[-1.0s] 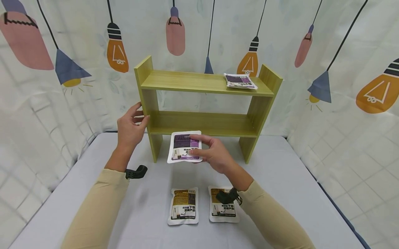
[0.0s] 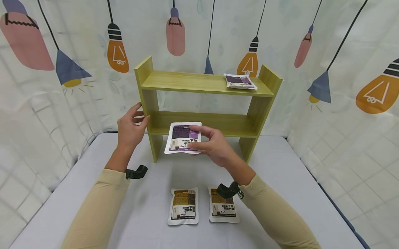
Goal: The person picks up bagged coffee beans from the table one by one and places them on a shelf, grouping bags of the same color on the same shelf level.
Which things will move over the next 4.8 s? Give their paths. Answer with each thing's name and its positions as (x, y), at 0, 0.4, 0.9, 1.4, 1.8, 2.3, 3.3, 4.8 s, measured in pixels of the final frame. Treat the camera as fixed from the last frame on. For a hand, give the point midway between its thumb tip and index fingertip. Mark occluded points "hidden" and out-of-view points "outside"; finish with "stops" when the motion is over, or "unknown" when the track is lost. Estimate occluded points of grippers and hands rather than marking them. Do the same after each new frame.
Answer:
purple and white coffee bag: (183, 138) (183, 131) (182, 125) (181, 118) (180, 114) (179, 107) (178, 96) (178, 87)
right hand: (182, 137) (182, 131) (182, 124) (180, 118) (180, 113) (178, 105) (177, 95) (175, 88)

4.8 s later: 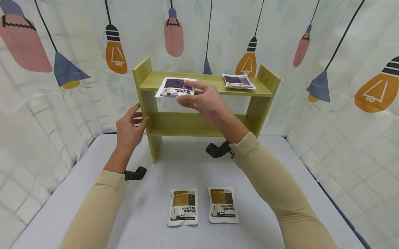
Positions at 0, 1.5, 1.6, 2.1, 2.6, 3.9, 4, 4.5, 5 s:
purple and white coffee bag: (176, 88) (173, 81) stops
right hand: (174, 89) (168, 84) (168, 84) (168, 84) (168, 83) (184, 109) (187, 114) (200, 135) (208, 151)

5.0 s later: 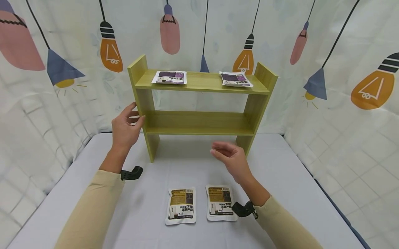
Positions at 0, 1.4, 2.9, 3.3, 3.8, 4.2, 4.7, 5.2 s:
right hand: (206, 149) (217, 182) (215, 204) (213, 204) (213, 204) (212, 203) stops

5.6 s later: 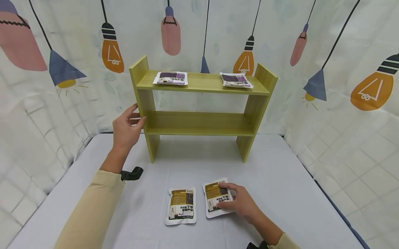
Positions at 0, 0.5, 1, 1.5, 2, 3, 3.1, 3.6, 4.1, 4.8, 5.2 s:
brown and white coffee bag: (218, 198) (218, 193) (219, 187) (220, 182) (222, 177) (224, 167) (225, 166) (227, 161) (227, 157) (230, 151) (231, 148)
right hand: (211, 198) (211, 193) (213, 187) (214, 182) (216, 177) (219, 167) (219, 166) (222, 160) (223, 157) (227, 151) (228, 148)

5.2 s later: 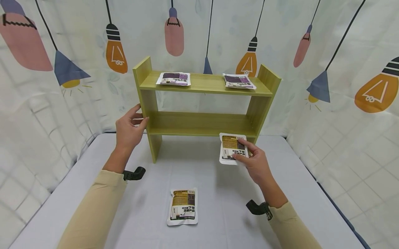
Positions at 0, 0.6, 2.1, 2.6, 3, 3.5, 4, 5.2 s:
brown and white coffee bag: (234, 149) (234, 146) (236, 140) (236, 138) (236, 136) (235, 134) (235, 133) (234, 128)
right hand: (230, 148) (231, 145) (232, 144) (232, 141) (232, 141) (231, 139) (231, 138) (231, 134)

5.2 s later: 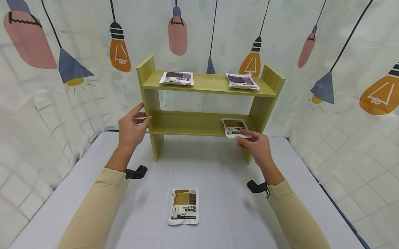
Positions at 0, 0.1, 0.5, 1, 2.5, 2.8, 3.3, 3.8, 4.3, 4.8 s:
right hand: (233, 135) (233, 135) (232, 134) (232, 133) (216, 154) (207, 165) (193, 186) (185, 198) (179, 204) (177, 204)

